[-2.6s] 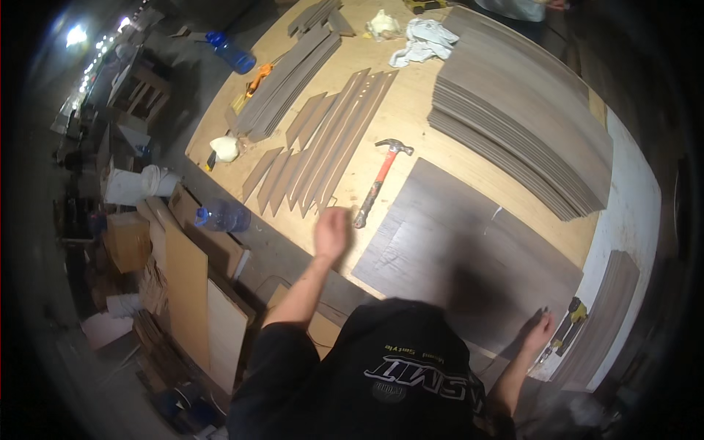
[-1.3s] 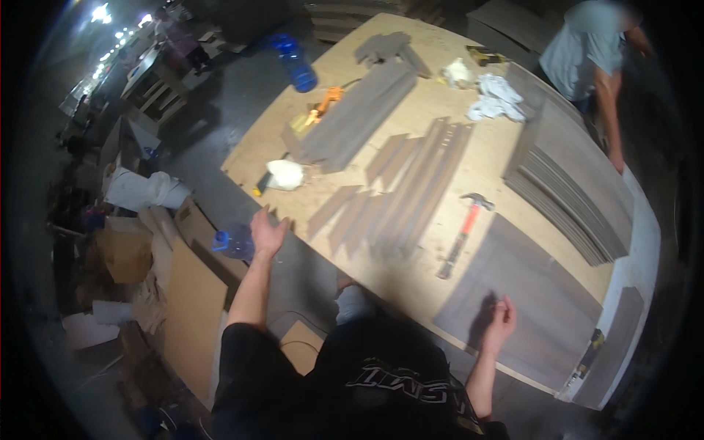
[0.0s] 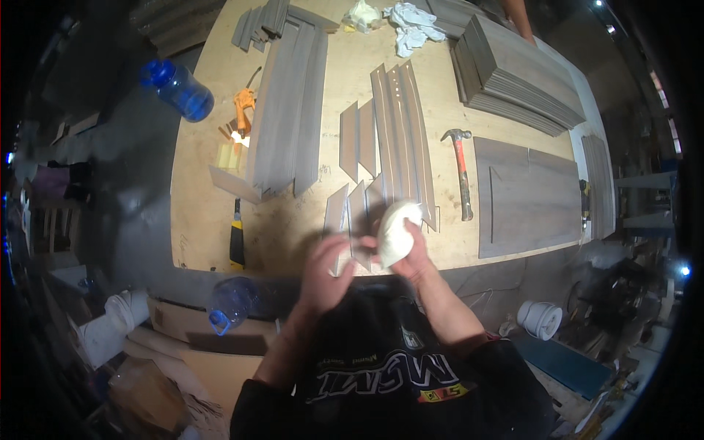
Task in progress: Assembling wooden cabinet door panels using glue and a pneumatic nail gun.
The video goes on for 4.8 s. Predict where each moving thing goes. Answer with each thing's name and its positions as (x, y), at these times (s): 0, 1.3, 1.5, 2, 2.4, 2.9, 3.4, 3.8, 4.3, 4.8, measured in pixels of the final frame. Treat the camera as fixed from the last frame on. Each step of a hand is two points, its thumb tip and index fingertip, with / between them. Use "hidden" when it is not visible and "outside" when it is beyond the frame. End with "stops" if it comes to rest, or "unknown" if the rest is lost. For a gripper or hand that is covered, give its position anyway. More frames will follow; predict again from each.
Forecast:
plastic bag of white glue: (398, 231) (403, 217) (403, 237) (414, 246) (385, 241) (383, 223) (382, 188) (398, 185) (347, 241) (358, 213)
left hand: (353, 262)/(350, 244) (300, 242)/(290, 224) stops
right hand: (408, 218)/(379, 216) (397, 213)/(417, 200) (397, 235)/(413, 224) (413, 244)/(425, 230) (378, 243)/(389, 222) (377, 226)/(388, 209) (375, 186)/(391, 169) (405, 173)/(407, 165) (343, 252)/(347, 228) (348, 222)/(357, 197)

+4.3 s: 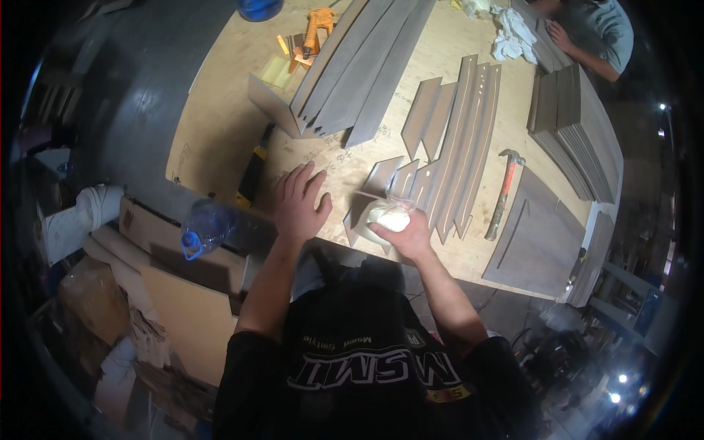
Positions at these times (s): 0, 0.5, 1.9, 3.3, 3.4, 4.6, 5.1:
plastic bag of white glue: (382, 218) (404, 193) (394, 229) (444, 133) (445, 132) (454, 168) (326, 234)
left hand: (326, 196)/(324, 174) (324, 196)/(322, 174) (325, 196)/(324, 173) (322, 198)/(321, 176) (322, 198)/(322, 177) (321, 199)/(321, 178) (320, 258)/(316, 233)
right hand: (371, 227)/(382, 201) (389, 197)/(404, 174) (379, 234)/(394, 218) (438, 128)/(447, 124) (439, 125)/(448, 122) (473, 160)/(451, 149) (339, 215)/(315, 213)

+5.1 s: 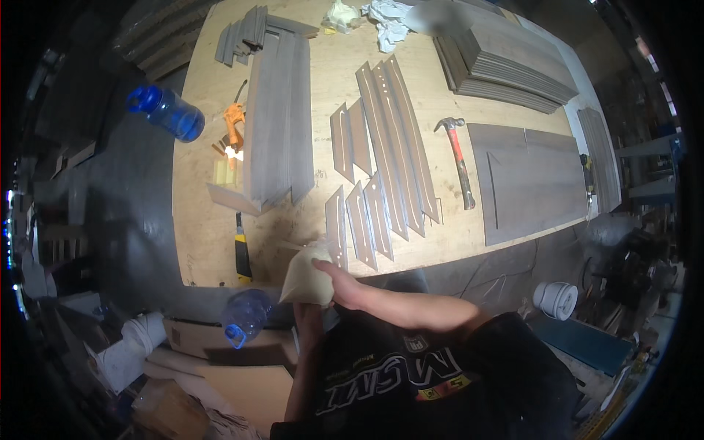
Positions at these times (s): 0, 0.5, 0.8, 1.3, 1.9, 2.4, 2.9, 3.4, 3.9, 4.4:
plastic bag of white glue: (307, 277) (267, 264) (256, 264) (267, 260) (261, 260) stops
short mitered wooden trim strip: (337, 228) (337, 228) (337, 228) (337, 228) (337, 228) (336, 249) (565, 264) (605, 217) (576, 175) (576, 171)
left hand: (321, 299)/(312, 281) (290, 271)/(274, 260) (277, 289)/(262, 280) (272, 276)/(259, 266) (339, 242)/(322, 229) (322, 244)/(314, 233) (539, 252)/(538, 255) (570, 197)/(569, 187) (554, 170)/(554, 158) (554, 170)/(555, 158)
right hand: (316, 258)/(300, 265) (284, 253)/(275, 233) (286, 255)/(275, 229) (294, 252)/(277, 233) (407, 299)/(407, 283) (457, 280)/(460, 264) (542, 282)/(552, 267) (589, 233)/(599, 226) (564, 185)/(569, 177) (563, 181)/(568, 175)

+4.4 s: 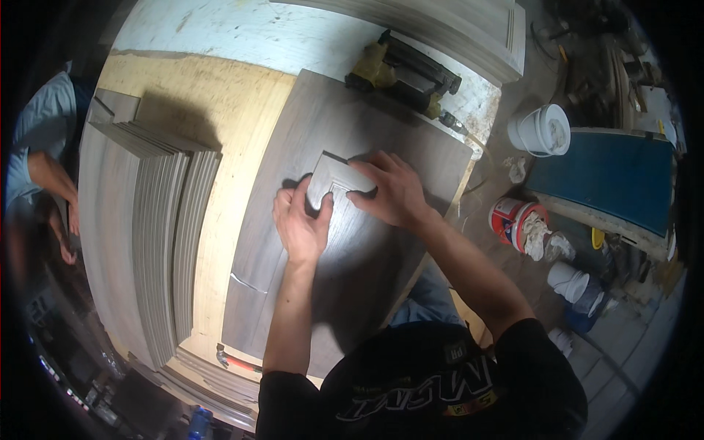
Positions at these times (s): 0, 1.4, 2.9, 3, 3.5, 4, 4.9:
short mitered wooden trim strip: (352, 175) (352, 176) hidden hidden hidden hidden (389, 198)
long mitered wooden trim strip: (215, 373) hidden (227, 367) (225, 371) (231, 376) (173, 418) (369, 301)
small gray wood-grain door panel: (330, 247) (326, 267) (322, 261) stops
left hand: (327, 197)/(307, 179) (327, 202)/(308, 179) (290, 369)/(287, 375) (283, 371)/(277, 382) (276, 379)/(274, 370) (347, 386)/(318, 372) (360, 327)/(339, 320)
right hand: (356, 196)/(356, 164) (355, 197)/(352, 169) (364, 287)/(352, 276) (351, 301)/(340, 292) (352, 329)/(339, 325) (306, 424)/(278, 392) (391, 282)/(373, 269)

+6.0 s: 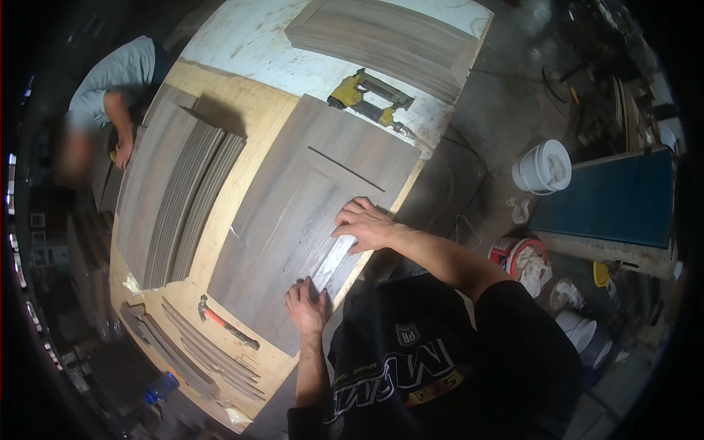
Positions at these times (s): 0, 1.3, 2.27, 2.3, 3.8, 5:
short mitered wooden trim strip: (344, 174) (344, 174) (351, 183) (350, 183) (351, 200) (350, 203)
long mitered wooden trim strip: (334, 260) (356, 253) (349, 260) (349, 260) (345, 278) (354, 281)
small gray wood-grain door panel: (301, 236) (301, 236) (283, 255) (283, 256) (281, 263) (266, 257)
yellow pneumatic nail gun: (367, 98) (367, 98) (367, 98) (367, 98) (414, 143) (410, 260)
left hand: (324, 293)/(307, 279) (352, 277)/(337, 247) (368, 215)/(372, 197) (367, 213)/(371, 198) (374, 243)/(378, 218) (369, 240)/(374, 217)
right hand: (352, 252)/(336, 236) (402, 196)/(407, 191) (382, 220)/(383, 221) (383, 219)/(383, 220) (410, 167)/(424, 132) (401, 280)/(402, 248)

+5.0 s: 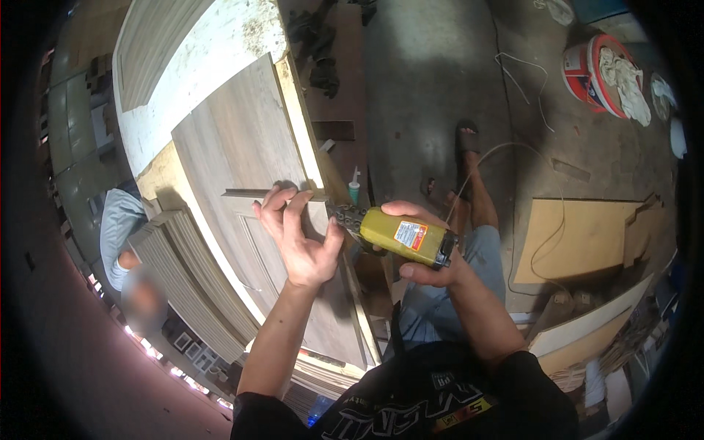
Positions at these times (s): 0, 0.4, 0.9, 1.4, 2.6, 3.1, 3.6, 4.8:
short mitered wooden trim strip: (268, 203) (268, 204) (267, 204) (266, 202) (363, 257) (363, 258) (365, 261) (406, 256)
long mitered wooden trim strip: (343, 299) (342, 299) (342, 298) (340, 299) (281, 278) (276, 270) (276, 270) (353, 323)
small gray wood-grain door panel: (290, 283) (290, 282) (290, 281) (289, 282) (300, 296) (291, 283) (291, 286) (326, 297)
yellow pneumatic nail gun: (398, 234) (398, 234) (398, 236) (430, 239) (415, 178) (414, 203) (405, 200) (191, 75)
right hand: (403, 274)/(382, 210) (404, 273)/(385, 210) (404, 277)/(384, 212) (432, 282)/(416, 214) (455, 216)/(405, 156) (450, 246)/(402, 186) (440, 241)/(393, 189) (335, 230)/(318, 221)

